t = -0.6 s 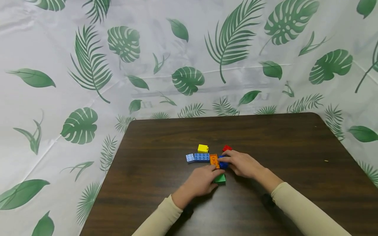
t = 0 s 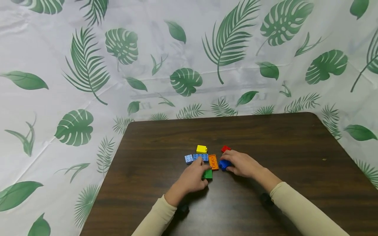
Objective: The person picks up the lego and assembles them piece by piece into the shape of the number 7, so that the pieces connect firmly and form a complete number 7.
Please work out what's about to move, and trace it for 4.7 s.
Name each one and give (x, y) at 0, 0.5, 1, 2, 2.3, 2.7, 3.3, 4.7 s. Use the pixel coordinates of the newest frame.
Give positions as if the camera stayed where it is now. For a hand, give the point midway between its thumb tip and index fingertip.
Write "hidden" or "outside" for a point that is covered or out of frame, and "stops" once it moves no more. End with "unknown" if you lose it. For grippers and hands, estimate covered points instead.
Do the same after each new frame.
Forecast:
dark blue square lego brick: (224, 165) (226, 165) (223, 160) (212, 166) stops
right hand: (225, 165) (225, 165) (222, 160) (212, 166) (211, 168) stops

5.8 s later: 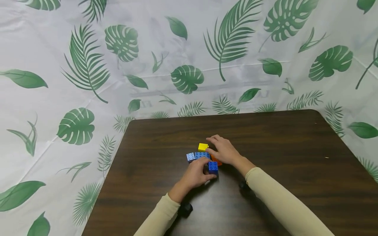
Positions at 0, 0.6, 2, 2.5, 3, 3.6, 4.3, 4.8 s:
yellow square lego brick: (203, 147) (203, 147) (223, 143) (216, 155) (213, 162) stops
right hand: (208, 145) (207, 147) (225, 139) (218, 153) (214, 161) (215, 164) stops

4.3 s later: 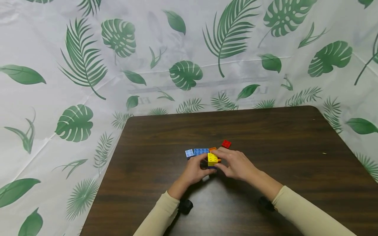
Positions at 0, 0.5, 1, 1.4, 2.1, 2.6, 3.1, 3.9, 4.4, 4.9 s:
orange flat rectangular lego brick: (214, 151) (214, 151) (214, 151) (216, 152) (220, 153) (223, 144) (213, 152) (209, 157) stops
right hand: (215, 160) (215, 160) (221, 154) (219, 154) (223, 147) (225, 138) (215, 151) (212, 157) stops

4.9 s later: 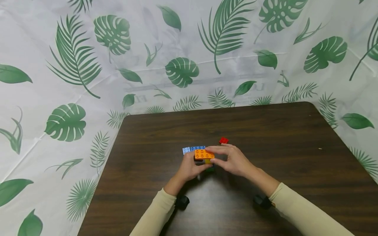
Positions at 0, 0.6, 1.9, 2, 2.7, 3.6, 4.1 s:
red flat square lego brick: (224, 141) (224, 141) (227, 153) (226, 154) (208, 184) (187, 166) (189, 156)
left hand: (213, 161) (212, 161) (202, 167) (201, 171) (207, 182) (189, 163) (191, 153)
right hand: (210, 155) (210, 155) (229, 155) (228, 158) (211, 189) (218, 156) (211, 155)

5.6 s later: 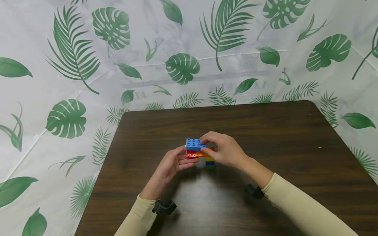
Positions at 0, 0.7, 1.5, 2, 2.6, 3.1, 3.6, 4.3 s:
right hand: (203, 148) (201, 143) (199, 146) (200, 145) (199, 145) (204, 140) (199, 149) (196, 149)

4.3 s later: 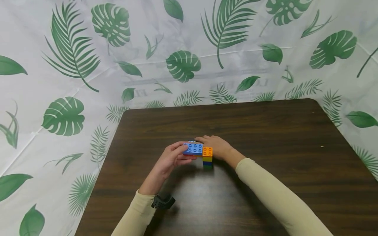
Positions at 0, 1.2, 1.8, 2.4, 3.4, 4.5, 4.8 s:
green square lego brick: (207, 167) (210, 164) (211, 163) (211, 163) (211, 163) (212, 162) (217, 167)
dark blue square lego brick: (207, 163) (210, 160) (211, 159) (211, 159) (211, 159) (212, 158) (216, 159)
yellow square lego brick: (207, 159) (210, 155) (211, 154) (211, 154) (211, 155) (211, 154) (214, 152)
red flat square lego brick: (190, 156) (193, 153) (193, 152) (193, 152) (194, 152) stops
blue long rectangular lego brick: (193, 149) (196, 146) (197, 145) (197, 145) (197, 145) (197, 144) (198, 141)
pale blue square lego brick: (192, 142) (224, 135) (219, 137) (213, 143) (212, 145) (211, 143) (212, 139)
right hand: (197, 148) (222, 135) (218, 136) (211, 143) (211, 147) (212, 146) (215, 141)

